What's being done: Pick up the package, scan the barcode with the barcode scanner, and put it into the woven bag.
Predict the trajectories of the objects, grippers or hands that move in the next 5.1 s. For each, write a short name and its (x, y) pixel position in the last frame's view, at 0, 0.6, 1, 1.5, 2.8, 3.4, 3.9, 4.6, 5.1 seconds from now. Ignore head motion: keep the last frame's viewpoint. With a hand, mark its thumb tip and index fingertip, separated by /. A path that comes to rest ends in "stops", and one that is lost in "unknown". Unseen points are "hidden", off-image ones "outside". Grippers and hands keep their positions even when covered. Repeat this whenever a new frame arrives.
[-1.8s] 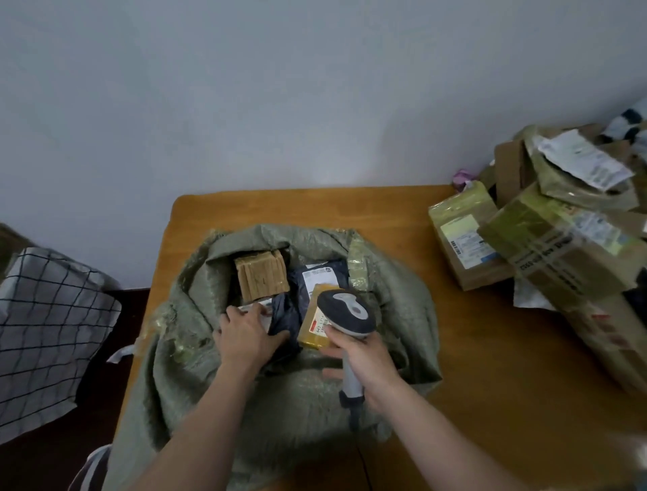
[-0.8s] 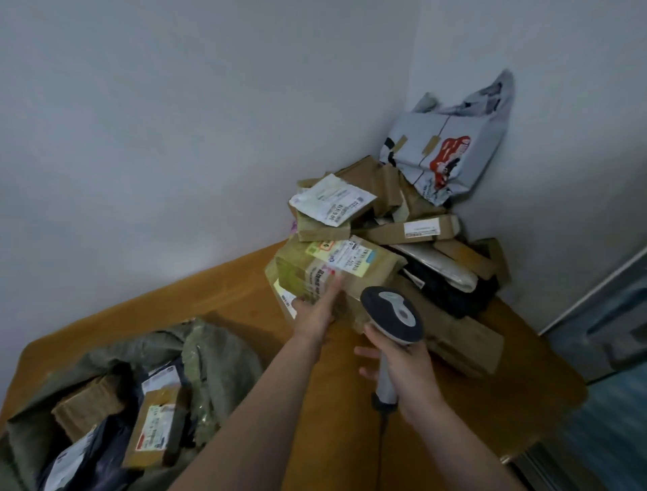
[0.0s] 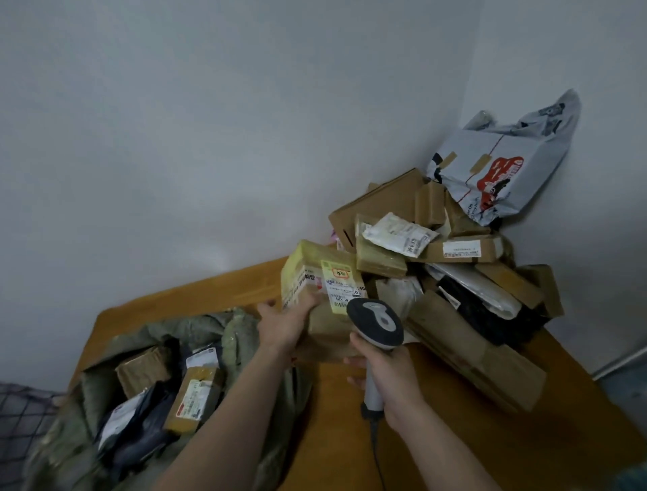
gray barcode scanner: (375, 332) (311, 325) (319, 355) (333, 356) (361, 335) (279, 333) (248, 352) (237, 360) (243, 356)
yellow-taped box with red-stamped label: (326, 299) (241, 364) (276, 392) (291, 369) (314, 344) (241, 314) (210, 320) (203, 322) (166, 334)
left hand: (324, 288)/(274, 299) (241, 357)/(236, 319) (278, 379)/(280, 326) (284, 373)/(259, 327) (317, 373)/(273, 315) (246, 346)/(193, 296) (211, 351)/(154, 307) (202, 351)/(148, 312) (176, 351)/(110, 332)
right hand: (348, 339)/(357, 332) (285, 331)/(297, 324) (292, 356)/(312, 344) (309, 357)/(329, 351) (334, 337)/(344, 333) (253, 347)/(261, 356) (223, 373)/(232, 379) (210, 380)/(223, 385) (219, 371)/(226, 378)

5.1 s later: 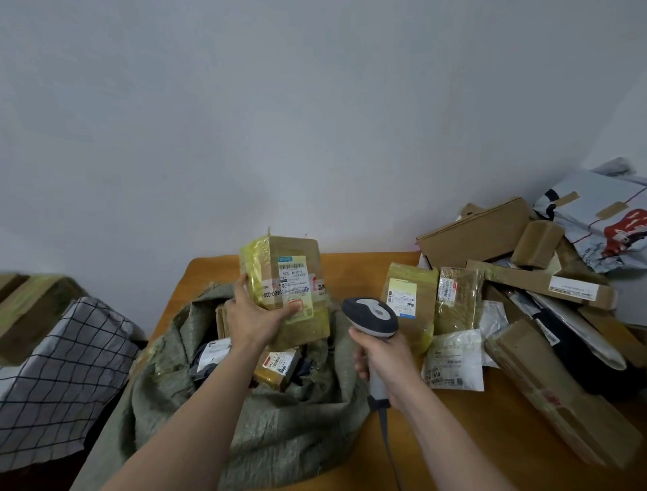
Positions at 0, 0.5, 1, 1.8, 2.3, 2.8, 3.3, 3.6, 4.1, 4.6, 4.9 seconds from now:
gray barcode scanner: (371, 325) (325, 340) (366, 314) (385, 323) (411, 330) (393, 339) (400, 343) (394, 341) (358, 361) (354, 373) (339, 374)
yellow-taped box with red-stamped label: (286, 290) (243, 305) (291, 325) (324, 303) (349, 299) (340, 328) (337, 316) (324, 316) (321, 334) stops
green woven bag: (243, 415) (243, 415) (243, 415) (253, 372) (262, 373) (256, 381) (255, 379) (244, 374) (239, 396) (235, 400) (241, 394)
left hand: (306, 305)/(248, 274) (243, 311)/(209, 312) (277, 319)/(273, 322) (311, 283)/(299, 301) (337, 292)/(323, 300) (337, 333)/(314, 323) (375, 330)/(329, 304) (355, 347)/(316, 312) (301, 369)/(292, 373) (284, 421)/(279, 393) (271, 447)/(261, 435)
right hand: (348, 332)/(351, 340) (302, 342)/(312, 346) (345, 311)/(358, 307) (354, 327)/(367, 320) (386, 336)/(390, 325) (366, 336)/(378, 331) (371, 340)/(384, 336) (369, 341)/(378, 334) (337, 362)/(347, 353) (333, 376)/(345, 373) (318, 376)/(332, 372)

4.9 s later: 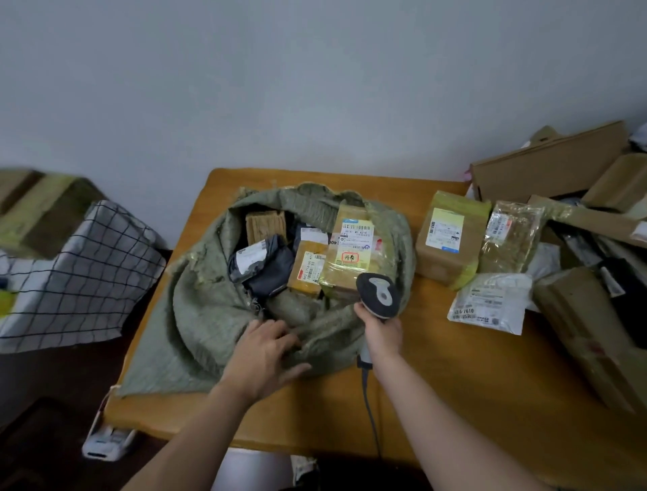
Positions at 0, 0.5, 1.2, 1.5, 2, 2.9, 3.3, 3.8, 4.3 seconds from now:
gray barcode scanner: (377, 302) (425, 312) (535, 318) (544, 320) (602, 322) (424, 264) (410, 264) (406, 265) (395, 269)
small white plastic mailer: (491, 302) (491, 302) (507, 294) (514, 297) (531, 287) (371, 210) (358, 212) (354, 213) (345, 221)
left hand: (305, 362)/(295, 350) (364, 345)/(321, 333) (496, 321)/(484, 311) (485, 305)/(457, 290) (513, 296)/(497, 293) (354, 226)/(352, 212) (340, 226)/(339, 212) (336, 225)/(336, 212) (328, 226)/(329, 220)
right hand: (356, 302)/(368, 299) (396, 308)/(406, 311) (515, 316)/(519, 317) (521, 319)/(522, 319) (568, 313)/(578, 310) (398, 273)/(404, 285) (385, 274)/(392, 281) (381, 273)/(389, 281) (370, 280)/(375, 284)

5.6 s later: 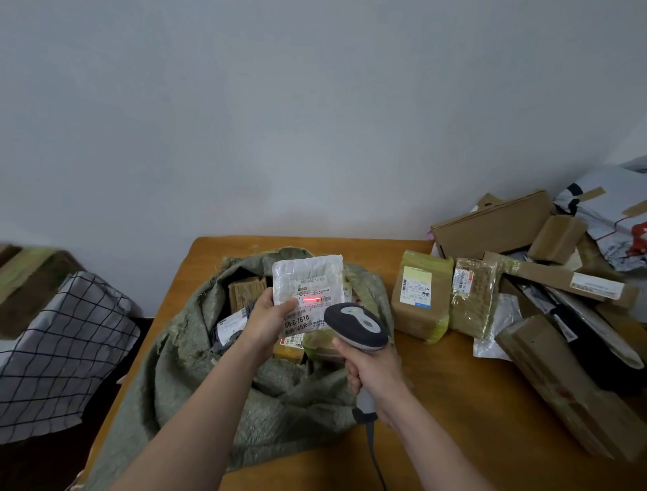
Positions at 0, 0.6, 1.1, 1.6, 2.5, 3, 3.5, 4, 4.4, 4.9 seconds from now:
gray barcode scanner: (357, 333) (350, 336) (347, 355) (375, 353) (498, 324) (504, 334) (569, 344) (534, 388) (526, 385) (520, 387)
small white plastic mailer: (308, 292) (295, 311) (288, 354) (302, 366) (304, 360) stops
yellow-taped box with blue-marked label: (423, 295) (423, 295) (423, 295) (423, 295) (425, 288) (425, 287) (467, 325) (456, 406) (455, 390) (442, 376)
left hand: (294, 303)/(294, 292) (278, 326)/(275, 308) (280, 359)/(263, 330) (294, 362)/(295, 365) (457, 314)/(416, 291) (452, 306)/(406, 286) (450, 359)/(443, 312) (418, 394)/(461, 354) (421, 363)/(422, 330) (479, 370)/(408, 340)
right hand: (332, 343)/(341, 353) (325, 343)/(332, 352) (324, 361)/(331, 375) (352, 355)/(358, 367) (476, 324)/(486, 319) (485, 341)/(485, 330) (538, 355)/(544, 356) (517, 411)/(531, 413) (514, 414)/(524, 416) (498, 398)/(496, 389)

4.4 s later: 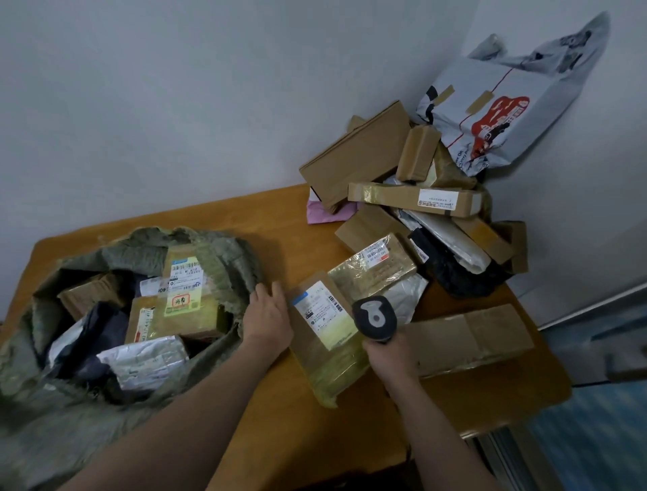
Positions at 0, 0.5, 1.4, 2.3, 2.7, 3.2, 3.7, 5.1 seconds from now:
gray barcode scanner: (375, 319) (373, 322) (373, 344) (272, 301) (181, 303) (149, 303) (182, 289) (130, 303)
yellow-taped box with blue-marked label: (328, 336) (314, 327) (318, 339) (237, 262) (168, 263) (149, 262) (167, 248) (106, 304)
left hand: (279, 324)/(278, 289) (334, 315)/(269, 302) (337, 353)/(283, 331) (237, 325)/(160, 244) (156, 328)/(53, 252) (120, 330)/(19, 253) (136, 310)/(58, 236) (52, 313)/(42, 323)
right hand: (365, 350)/(371, 352) (351, 339)/(352, 330) (354, 364)/(348, 348) (254, 323)/(259, 318) (150, 321)/(163, 342) (118, 323)/(128, 338) (160, 319)/(167, 326) (107, 330)/(118, 309)

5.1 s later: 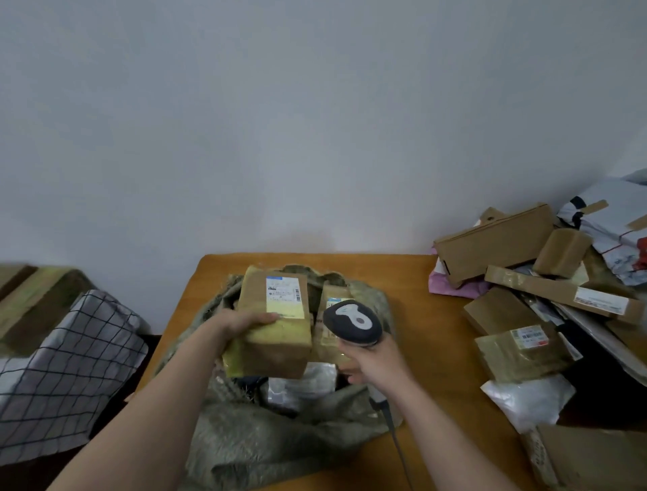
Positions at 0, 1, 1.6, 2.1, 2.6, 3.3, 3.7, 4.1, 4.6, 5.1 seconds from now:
gray barcode scanner: (354, 327) (323, 310) (326, 309) (352, 318) (480, 368) outside outside (599, 416) (523, 388) (532, 373)
yellow-taped box with blue-marked label: (271, 321) (298, 322) (301, 317) (302, 310) (283, 302) stops
long brown cardboard box: (589, 459) (589, 459) (589, 459) (589, 459) (589, 459) (602, 462) (572, 447) (478, 406) (433, 398) (439, 381)
left hand: (283, 319)/(246, 324) (292, 302)/(266, 299) (291, 313)/(276, 283) (310, 308)/(298, 289) (439, 351)/(429, 329) outside/(590, 441) (603, 475)/(582, 421) (546, 379)/(514, 375) (463, 351)/(449, 362) (473, 398)/(457, 346)
right hand: (335, 344)/(341, 329) (304, 314)/(315, 305) (306, 309)/(317, 306) (331, 318)/(342, 312) (455, 362)/(465, 362) (646, 468)/outside (641, 468)/(646, 478) (566, 413)/(575, 408) (492, 380)/(505, 374) (497, 364)/(511, 360)

